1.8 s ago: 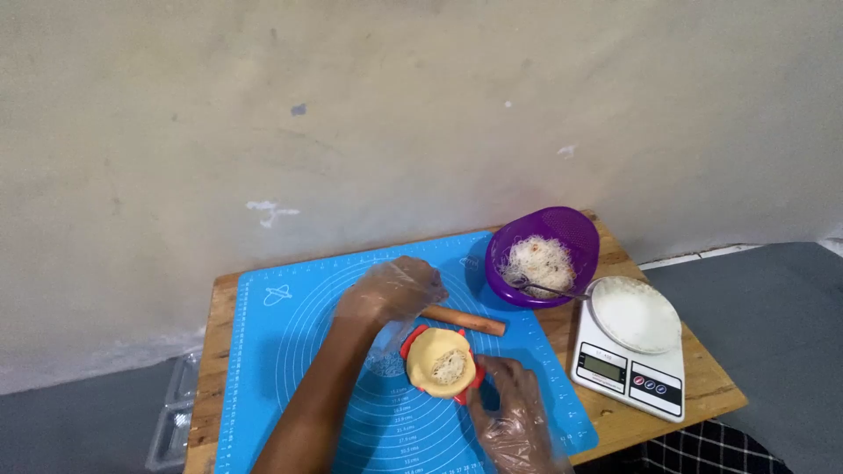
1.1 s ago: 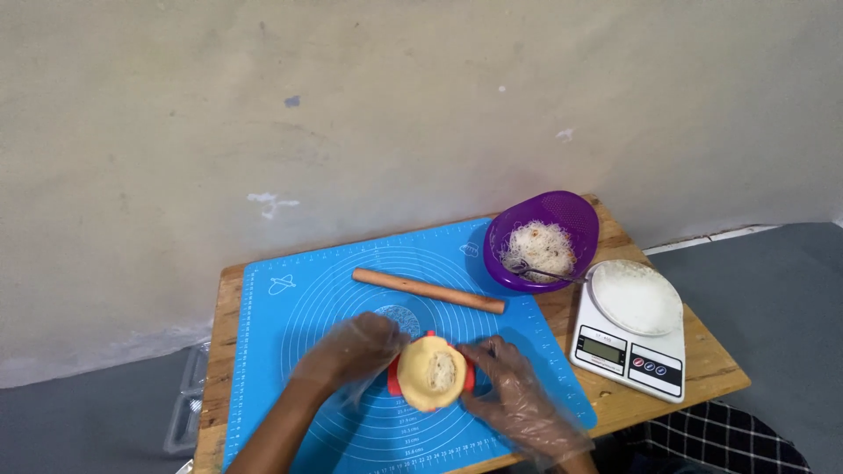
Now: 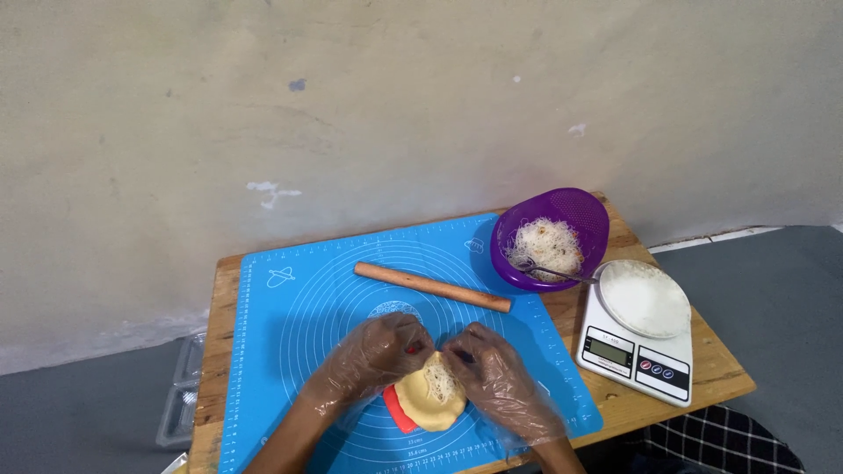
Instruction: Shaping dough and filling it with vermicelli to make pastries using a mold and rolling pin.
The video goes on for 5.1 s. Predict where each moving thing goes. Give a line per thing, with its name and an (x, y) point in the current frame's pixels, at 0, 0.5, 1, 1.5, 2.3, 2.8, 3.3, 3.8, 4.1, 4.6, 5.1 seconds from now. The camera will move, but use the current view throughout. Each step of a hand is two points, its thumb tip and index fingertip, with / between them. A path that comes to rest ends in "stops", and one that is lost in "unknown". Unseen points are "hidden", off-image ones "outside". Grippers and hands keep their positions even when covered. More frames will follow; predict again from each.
red plastic pastry mold: (424, 394) (424, 394) (424, 394) (424, 394) (424, 394) (424, 397) (429, 400) (435, 409) stops
left hand: (423, 347)/(418, 352) (428, 344)/(426, 347) (429, 339)/(431, 346) (432, 340)/(430, 349) (410, 322)/(412, 322) (387, 364)/(379, 372) (413, 367)/(407, 355) (422, 372)/(422, 366) (420, 362)/(422, 370) (417, 358)/(421, 371) (423, 357)/(422, 367)
right hand: (440, 353)/(448, 363) (448, 349)/(452, 357) (447, 345)/(451, 353) (455, 350)/(439, 350) (457, 360)/(432, 340) (481, 413)/(441, 346) (458, 438)/(441, 367) (436, 369)/(424, 362) (435, 367)/(437, 373) (434, 354)/(435, 367) (430, 375)/(418, 366)

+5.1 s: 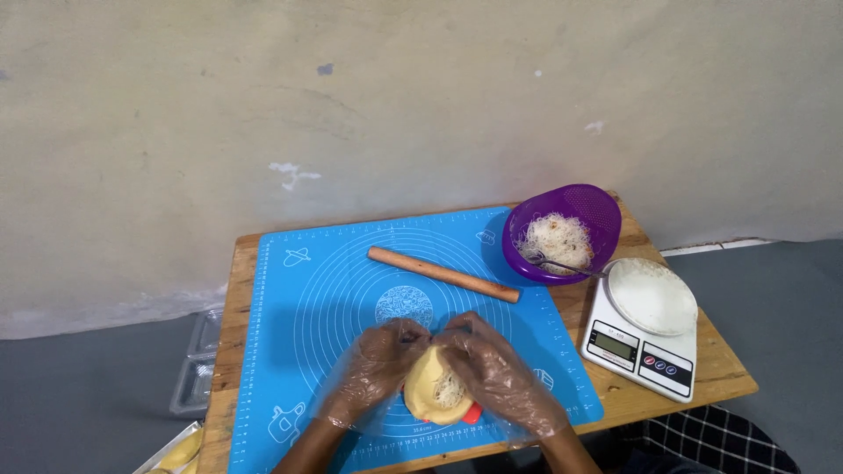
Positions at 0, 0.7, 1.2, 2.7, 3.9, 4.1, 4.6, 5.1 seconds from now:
red plastic pastry mold: (441, 387) (441, 387) (451, 387) (477, 390) (488, 393) (490, 393) (497, 393) (503, 395)
round dough wrapper with vermicelli filling: (439, 386) (442, 388) (451, 387) (473, 389) (477, 392) (479, 392) (485, 390) (493, 396)
left hand: (434, 338)/(432, 349) (419, 351)/(423, 353) (416, 358)/(400, 395) (446, 349)/(459, 354) (477, 340)/(477, 354) (481, 338)/(482, 350) (490, 344)/(485, 345) (506, 355)/(498, 349)
right hand: (441, 354)/(430, 345) (449, 349)/(436, 339) (478, 431)/(491, 376) (507, 420)/(499, 387) (519, 431)/(506, 402) (518, 434)/(506, 409) (523, 434)/(510, 408) (528, 439)/(517, 404)

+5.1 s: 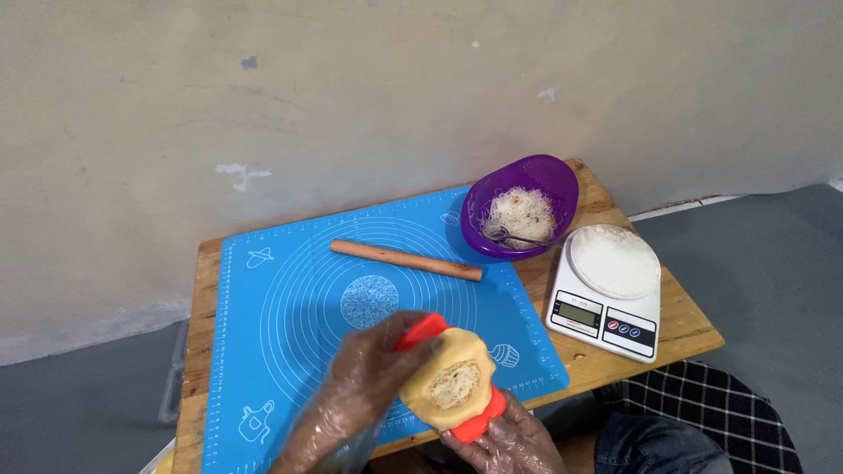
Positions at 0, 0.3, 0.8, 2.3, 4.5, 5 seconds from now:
red plastic pastry mold: (450, 378) (468, 391) (479, 390) (462, 385) (457, 407) (464, 395)
round dough wrapper with vermicelli filling: (449, 379) (475, 388) (482, 387) (460, 386) (457, 410) (462, 397)
left hand: (444, 339)/(443, 333) (468, 389)/(471, 339) (449, 413)/(475, 368) (466, 427)/(464, 351) (468, 374)/(443, 382) unknown
right hand: (490, 416)/(482, 383) (508, 390)/(470, 376) (477, 422)/(478, 391) (481, 408)/(491, 369) unknown

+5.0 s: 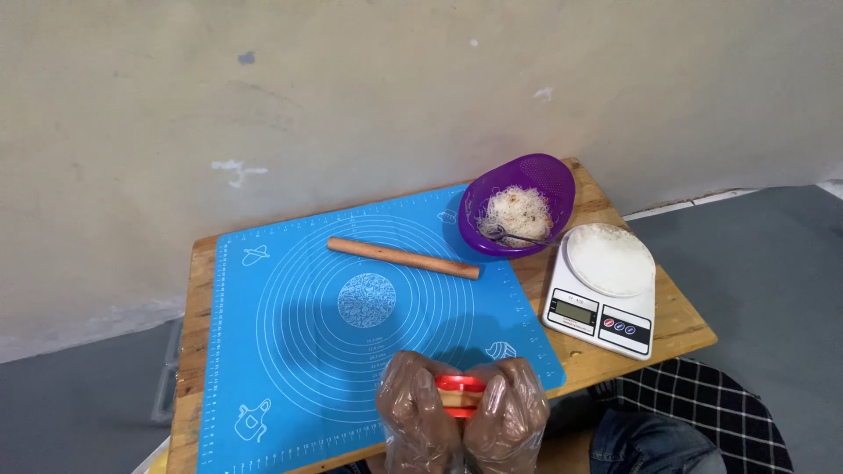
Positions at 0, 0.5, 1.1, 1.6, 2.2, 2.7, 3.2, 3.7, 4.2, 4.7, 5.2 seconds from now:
red plastic pastry mold: (468, 388) (471, 381) (452, 362) (436, 359) (379, 318) (418, 354) (423, 346) (429, 342) (429, 342) (429, 342) (417, 351)
round dough wrapper with vermicelli filling: (465, 391) (468, 383) (457, 356) hidden hidden hidden hidden hidden hidden hidden hidden
strip of excess dough: hidden hidden (460, 358) (473, 357) (472, 384) (549, 380) (536, 365) (502, 348) (500, 353) hidden hidden

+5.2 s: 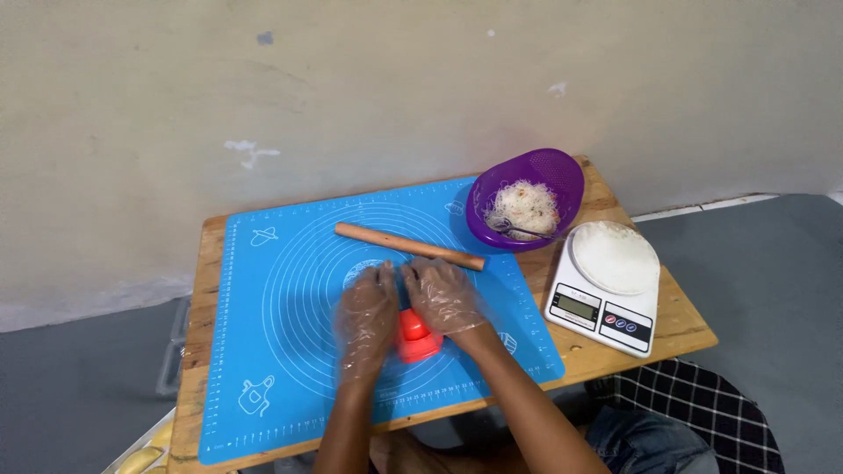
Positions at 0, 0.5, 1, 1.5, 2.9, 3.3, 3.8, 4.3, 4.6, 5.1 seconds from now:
black checkered cloth: (703, 406) (703, 406) (703, 406) (703, 406) (703, 406) (703, 406) (713, 423) (731, 415) (743, 424) (761, 432)
left hand: (392, 263)/(388, 279) (389, 268)/(391, 284) (398, 273)/(399, 293) (397, 280)/(398, 300) outside (714, 473)/outside outside/(717, 454) (708, 399)/(710, 408) (701, 369)/(703, 368) (746, 384)/(753, 377)
right hand: (399, 270)/(412, 278) (402, 276)/(409, 283) (412, 270)/(418, 284) (410, 274)/(417, 287) outside outside outside (798, 438)/(791, 447) (828, 442)/(822, 451) (719, 456)/(719, 447)

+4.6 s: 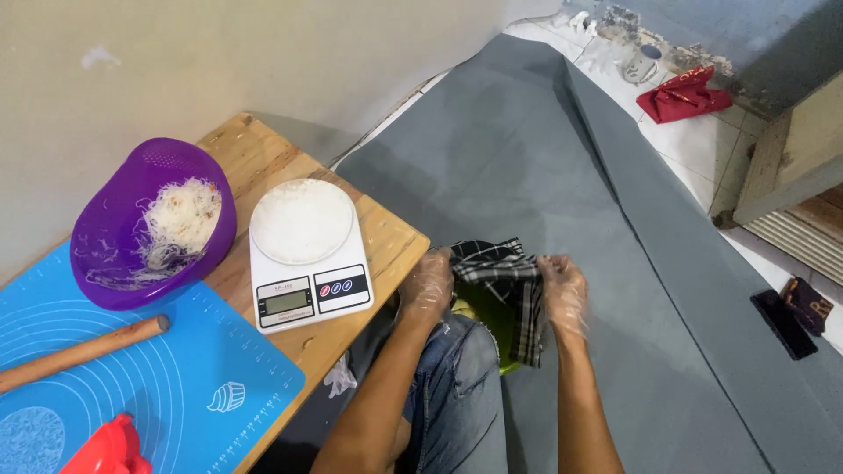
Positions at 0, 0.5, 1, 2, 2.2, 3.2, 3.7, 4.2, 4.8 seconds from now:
red plastic pastry mold: (109, 452) (109, 452) (109, 452) (109, 452) (109, 452) (109, 452) (109, 452) outside outside
black checkered cloth: (501, 276) (512, 275) (514, 269) (489, 328) (470, 309) stops
left hand: (444, 265)/(446, 261) (478, 254)/(482, 243) (468, 268)/(474, 256) (433, 350)/(439, 329) (447, 330)/(468, 313) outside outside outside outside
right hand: (543, 260)/(544, 266) (491, 320)/(491, 310) (529, 301)/(535, 290) (493, 404)/(493, 404) (512, 410)/(496, 413) unknown

